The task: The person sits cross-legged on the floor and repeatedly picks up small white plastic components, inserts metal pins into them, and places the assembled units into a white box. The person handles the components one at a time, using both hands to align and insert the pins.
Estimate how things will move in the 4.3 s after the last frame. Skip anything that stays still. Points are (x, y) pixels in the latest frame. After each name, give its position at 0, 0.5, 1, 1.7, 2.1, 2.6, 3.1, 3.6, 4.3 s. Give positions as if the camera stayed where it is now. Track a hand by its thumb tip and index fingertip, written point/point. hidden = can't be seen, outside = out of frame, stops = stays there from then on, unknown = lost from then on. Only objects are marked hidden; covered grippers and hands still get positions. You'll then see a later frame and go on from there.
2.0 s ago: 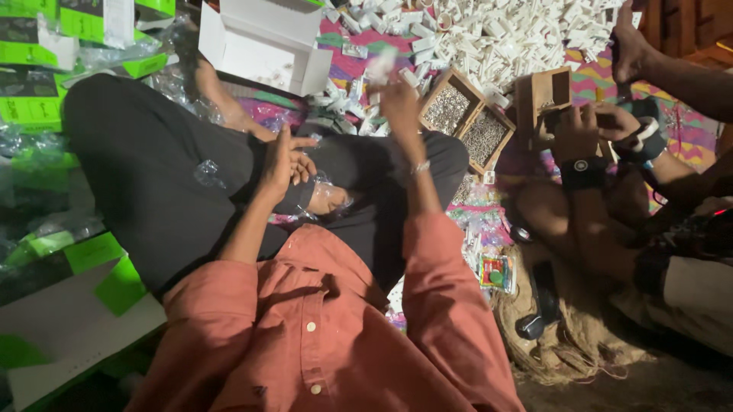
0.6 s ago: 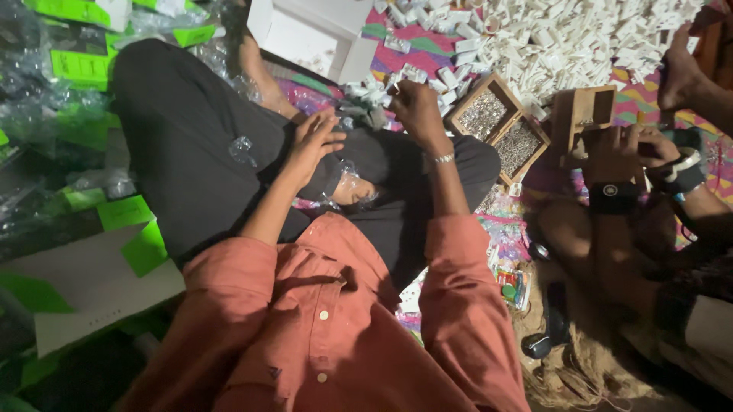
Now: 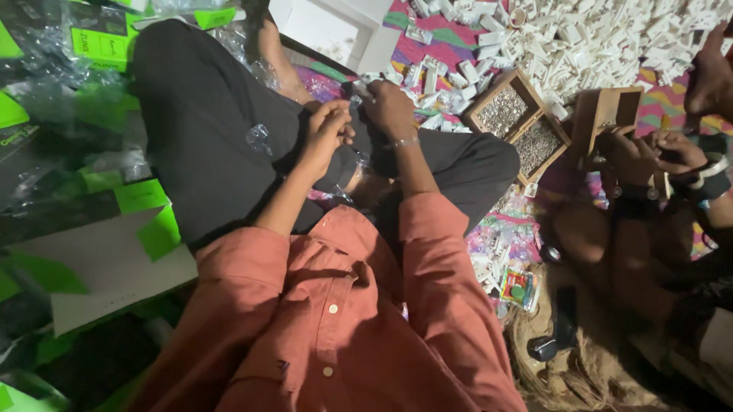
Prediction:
white plastic switch component: (361, 90) (340, 115) (335, 119) (336, 118) (333, 120) (338, 122) (337, 114) (345, 114) (347, 115)
small metal screwdriver: hidden (356, 124) hidden hidden (345, 128) (350, 133) (337, 127) (345, 121) (355, 112)
left hand: (345, 114)/(348, 105) (340, 108)/(346, 104) (322, 96)/(336, 97) (322, 97)/(334, 105) (319, 95)/(326, 98) (325, 99)/(342, 109) (312, 96)/(344, 107) (347, 113)/(348, 111) (355, 118)/(352, 117)
right hand: (361, 96)/(371, 93) (362, 130)/(365, 120) (353, 136)/(347, 119) (347, 146)/(337, 123) (350, 139)/(353, 132) (343, 135)/(348, 124) (339, 135)/(346, 122) (354, 123)/(361, 122) (355, 124)/(360, 123)

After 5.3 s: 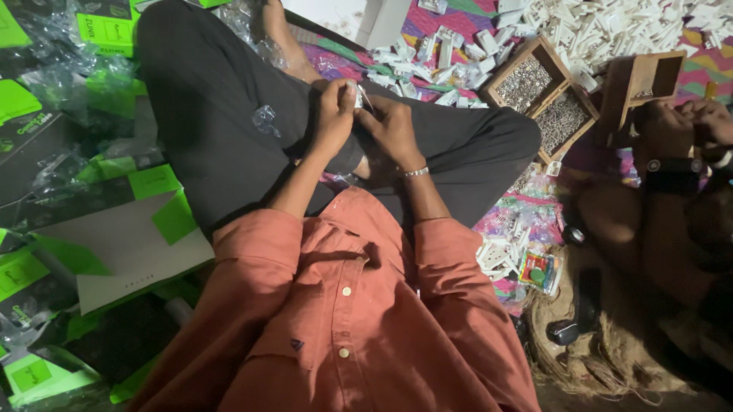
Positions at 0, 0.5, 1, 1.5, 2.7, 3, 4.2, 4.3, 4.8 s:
small metal screwdriver: (366, 100) (367, 104) (363, 92) (371, 107) (363, 94) (368, 87) (362, 93) (362, 91) (362, 84)
left hand: (352, 89)/(355, 85) (363, 94)/(362, 90) (367, 98)/(358, 79) (367, 101)/(358, 77) (364, 96)/(358, 76) (363, 95)/(357, 81) (356, 95)/(352, 83) (356, 95)/(352, 83) (344, 91)/(343, 79)
right hand: (361, 112)/(364, 103) (361, 114)/(366, 106) (364, 112)/(376, 108) (364, 114)/(366, 107) (361, 110)/(360, 95) (365, 100)/(369, 87) (357, 105)/(371, 111) (356, 103)/(371, 111) (369, 93)/(375, 89)

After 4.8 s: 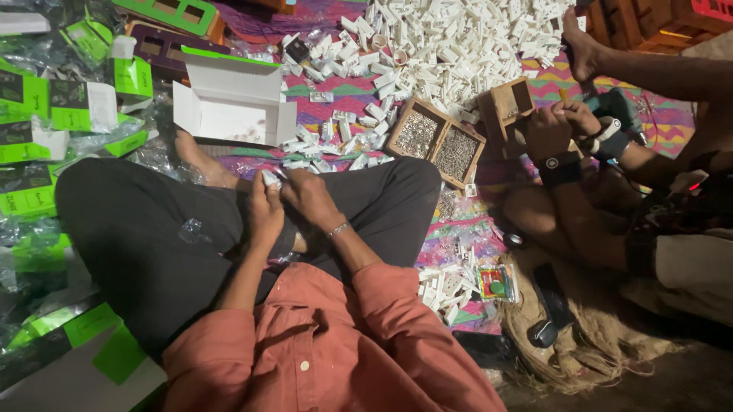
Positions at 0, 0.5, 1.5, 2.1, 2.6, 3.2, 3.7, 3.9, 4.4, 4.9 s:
white plastic switch component: (270, 180) (271, 183) (283, 184) (279, 188) (268, 185) (272, 189) (272, 191) (272, 193) (278, 202) (270, 195)
small metal screwdriver: (282, 175) (288, 173) hidden (303, 172) (291, 188) (286, 195) (302, 178) hidden hidden hidden
left hand: (268, 185)/(266, 175) (269, 182)/(276, 182) (279, 184)/(281, 179) (283, 185)/(281, 181) (266, 181)/(266, 175) (276, 189)/(268, 178) (273, 187)/(271, 175) (273, 186)/(276, 177) (282, 194)/(288, 191) (261, 183)/(270, 167)
right hand: (290, 181)/(294, 175) (280, 187)/(288, 186) (298, 172)/(299, 180) (294, 176)/(297, 182) (299, 201)/(295, 191) (288, 200)/(286, 193) (291, 184)/(289, 179) (281, 186)/(285, 192) (304, 165)/(304, 178) (285, 183)/(287, 183)

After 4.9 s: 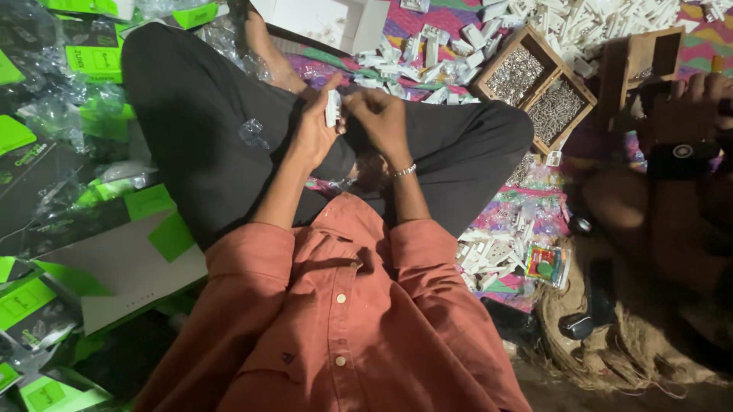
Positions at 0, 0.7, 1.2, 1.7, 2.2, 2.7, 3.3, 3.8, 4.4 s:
white plastic switch component: (333, 109) (343, 107) (347, 115) (342, 105) (349, 108) (345, 99) stops
small metal screwdriver: hidden (354, 100) (362, 95) (358, 96) (358, 96) (364, 91) (361, 95) (377, 94) (367, 75)
left hand: (327, 93)/(340, 77) (341, 99)/(350, 91) (341, 99)/(348, 101) (341, 98)/(349, 97) (350, 107)/(357, 99) (341, 98)/(346, 87) (335, 95)/(343, 94) (329, 91)/(338, 80) (347, 104)/(341, 85)
right hand: (353, 99)/(355, 100) (349, 106)/(356, 112) (355, 107)/(355, 120) (349, 105)/(346, 121) (351, 104)/(350, 118) (355, 100)/(351, 109) (344, 101)/(348, 110) (374, 104)/(380, 109) (350, 76)/(356, 70)

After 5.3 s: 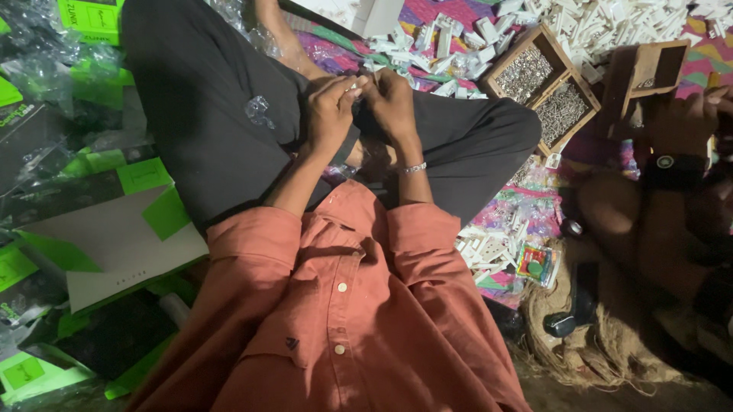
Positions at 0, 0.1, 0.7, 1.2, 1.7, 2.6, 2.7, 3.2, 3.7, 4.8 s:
white plastic switch component: (355, 87) (359, 87) (362, 83) (364, 86) (348, 84) (393, 87) hidden hidden hidden hidden
white plastic switch component: hidden hidden hidden hidden hidden hidden hidden (405, 59) (337, 89) (342, 95)
small metal screwdriver: (374, 78) (371, 71) (386, 66) (390, 66) (371, 75) hidden hidden hidden (374, 65) (352, 88)
left hand: (354, 89)/(356, 78) (355, 91)/(358, 80) (348, 90)/(352, 85) (350, 93)/(354, 91) (335, 73)/(335, 72) (345, 67)/(352, 85) (355, 73)/(351, 89) (332, 82)/(331, 61) (329, 59)/(343, 59) (349, 76)/(354, 70)
right hand: (361, 79)/(372, 90) (365, 78)/(375, 88) (376, 68)/(374, 87) (380, 66)/(380, 85) (363, 82)/(368, 96) (425, 70)/(424, 67) (504, 36)/(515, 22) (398, 63)/(407, 46) (372, 80)/(374, 54) (355, 97)/(355, 93)

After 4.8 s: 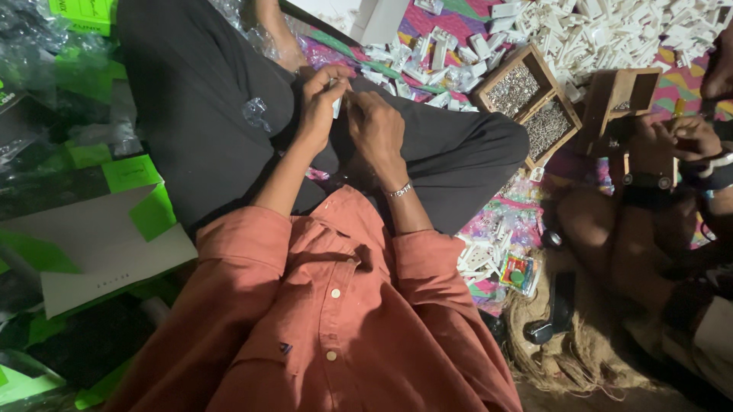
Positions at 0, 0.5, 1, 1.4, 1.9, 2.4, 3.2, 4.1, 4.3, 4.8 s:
white plastic switch component: (337, 101) (332, 90) (324, 101) (323, 96) (334, 99) (338, 98) (344, 96) (346, 88) (355, 86) (356, 98)
small metal screwdriver: (348, 95) (344, 98) (340, 102) (337, 104) hidden hidden (351, 106) hidden hidden hidden
left hand: (345, 82)/(350, 77) (346, 90)/(345, 85) (329, 79)/(330, 80) (326, 75)/(330, 74) (346, 90)/(347, 90) (347, 78)/(344, 88) (339, 74)/(351, 92) (352, 82)/(350, 87) (357, 93)/(353, 96) (345, 79)/(353, 76)
right hand: (351, 103)/(351, 100) (348, 125)/(343, 120) (335, 125)/(332, 118) (336, 123)/(335, 114) (352, 119)/(349, 110) (356, 112)/(353, 98) (347, 109)/(346, 114) (354, 99)/(351, 106) (366, 99)/(365, 100) (370, 102)/(371, 102)

